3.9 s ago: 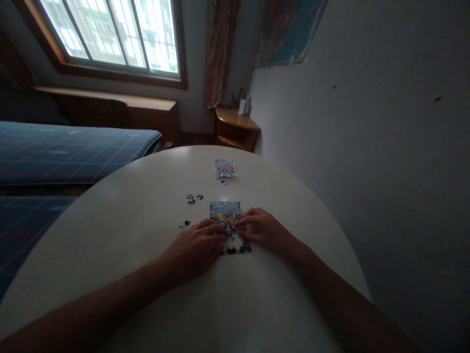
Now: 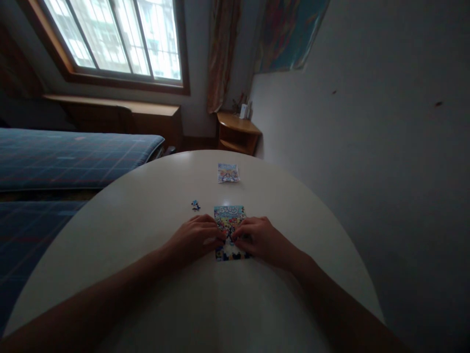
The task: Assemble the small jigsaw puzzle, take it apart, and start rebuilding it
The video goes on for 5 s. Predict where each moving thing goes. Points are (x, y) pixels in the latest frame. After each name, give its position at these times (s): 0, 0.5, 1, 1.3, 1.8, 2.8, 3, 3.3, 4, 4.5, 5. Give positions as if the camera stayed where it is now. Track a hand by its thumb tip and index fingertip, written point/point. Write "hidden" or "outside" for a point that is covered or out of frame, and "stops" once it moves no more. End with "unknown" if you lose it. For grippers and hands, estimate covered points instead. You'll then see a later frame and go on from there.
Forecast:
dark and white jigsaw piece: (230, 237) (229, 232) (233, 240) (243, 238) (246, 239) (242, 240) (239, 240) hidden hidden hidden hidden
left hand: (222, 241)/(225, 240) (226, 239)/(229, 238) (227, 239)/(229, 241) (226, 256)/(235, 250) (226, 264)/(235, 259) (224, 266)/(236, 259) (224, 265)/(237, 258) (224, 265)/(237, 259) (215, 241)/(221, 243) (218, 245)/(223, 244) (220, 253)/(223, 245)
right hand: (236, 242)/(232, 240) (234, 235)/(229, 232) (238, 244)/(230, 241) (245, 239)/(243, 237) (247, 239)/(248, 240) (247, 241)/(242, 241) (246, 241)/(239, 243) (238, 242)/(232, 234) (231, 251)/(227, 243) (230, 252)/(226, 248) (239, 252)/(227, 254)

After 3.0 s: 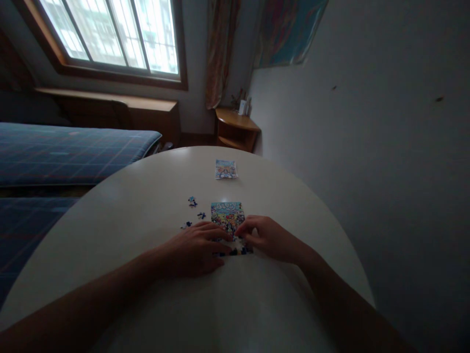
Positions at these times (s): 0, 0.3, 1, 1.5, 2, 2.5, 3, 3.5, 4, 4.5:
light blue jigsaw piece: (192, 199) (192, 199) (192, 199) (192, 199) (192, 199) (192, 199) (187, 200) (190, 199) (222, 226) (230, 239)
left hand: (220, 261)/(233, 254) (220, 261)/(233, 255) (211, 237)/(218, 239) (215, 241)/(220, 240) (216, 249)/(219, 241) (193, 206)/(193, 196) (185, 200)/(187, 203) (188, 200)/(190, 200) (222, 226)/(218, 228) (222, 256)/(227, 257)
right hand: (243, 237)/(236, 239) (234, 238)/(228, 230) (227, 247)/(224, 239) (226, 248)/(223, 244) (236, 248)/(224, 250) (240, 240)/(227, 241) (243, 237)/(230, 235) (239, 233)/(229, 232) (226, 232)/(221, 226) (236, 242)/(232, 242)

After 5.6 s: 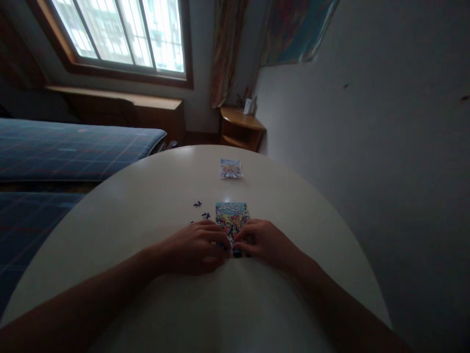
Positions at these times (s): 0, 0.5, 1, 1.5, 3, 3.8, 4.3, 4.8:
dark blue and white jigsaw piece: hidden hidden hidden (193, 223) (243, 242) (241, 245) hidden hidden
blue patterned jigsaw piece: (206, 216) (206, 216) (206, 216) (206, 216) (206, 216) (206, 216) (203, 215) (227, 228)
left hand: (223, 261)/(229, 261) (219, 250)/(226, 251) (203, 217)/(207, 212) (193, 217)/(191, 216) (226, 263)/(239, 257) (227, 260)/(238, 258) (201, 215)/(201, 215) (221, 228)/(220, 230)
right hand: (236, 246)/(235, 245) (237, 246)/(235, 247) (238, 240)/(236, 241) (239, 238)/(238, 240) (246, 241)/(246, 243) (244, 244)/(245, 246) (241, 235)/(244, 237) (232, 231)/(229, 226)

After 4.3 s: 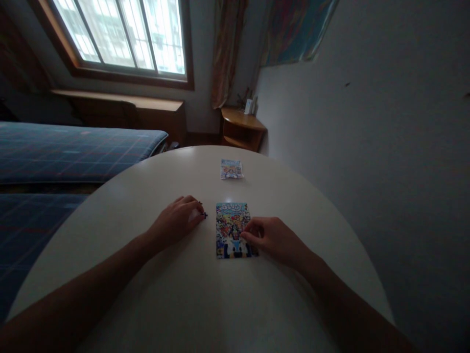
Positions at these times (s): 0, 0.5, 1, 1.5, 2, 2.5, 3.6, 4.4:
blue patterned jigsaw piece: (204, 215) (228, 228) (231, 230) (230, 232) (230, 230) (230, 232) (238, 247) (239, 247)
left hand: (203, 215)/(203, 215) (222, 228)/(222, 229) (224, 232)/(228, 235) (223, 233)/(226, 235) (222, 233)/(224, 233) (221, 236)/(227, 236) (228, 254)/(234, 250) (229, 253)/(236, 250)
right hand: (242, 234)/(245, 237) (233, 230)/(231, 225) (236, 231)/(230, 230) (235, 233)/(230, 232) (232, 237)/(231, 231) (231, 237)/(228, 228) (245, 251)/(241, 248) (245, 251)/(242, 245)

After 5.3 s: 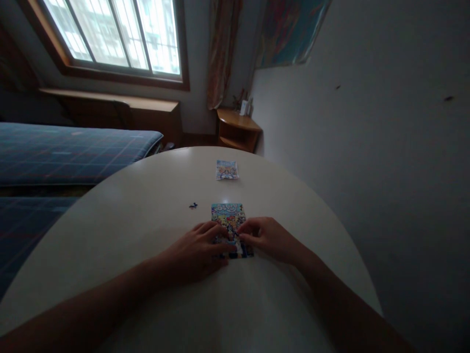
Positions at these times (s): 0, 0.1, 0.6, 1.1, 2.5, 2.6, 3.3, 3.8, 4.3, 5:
dark blue jigsaw piece: (193, 206) (193, 206) (193, 206) (193, 206) (205, 218) (210, 220) (225, 230) (225, 231) (227, 233) (226, 240)
left hand: (224, 260)/(238, 250) (224, 261)/(238, 251) (224, 261)/(238, 251) (223, 253)/(233, 242) (203, 217)/(204, 220) (208, 221)/(209, 222) (222, 239)/(223, 232) (220, 231)/(226, 231) (217, 232)/(224, 236) (220, 236)/(225, 236)
right hand: (241, 237)/(238, 237) (240, 238)/(240, 237) (238, 240)/(242, 240) (240, 237)/(241, 239) (239, 227)/(239, 230) (237, 228)/(237, 230) (231, 231)/(223, 228) (226, 237)/(228, 233) (232, 235)/(230, 235) (232, 244)/(227, 237)

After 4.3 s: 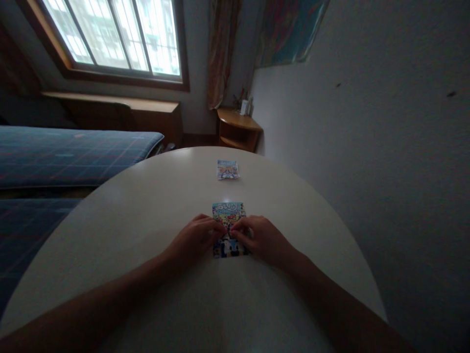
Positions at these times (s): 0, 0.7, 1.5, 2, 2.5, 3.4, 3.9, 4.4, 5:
left hand: (218, 232)/(225, 235) (221, 236)/(226, 236) (223, 242)/(223, 244) (221, 243)/(220, 244) (221, 248)/(224, 247) (219, 243)/(222, 218) (219, 236)/(219, 216) (219, 236)/(219, 216) (214, 230)/(220, 215)
right hand: (233, 234)/(231, 235) (233, 244)/(228, 237) (233, 244)/(228, 238) (233, 243)/(228, 237) (234, 243)/(228, 236) (229, 251)/(230, 217) (236, 247)/(229, 226) (238, 250)/(230, 239) (227, 259)/(217, 235)

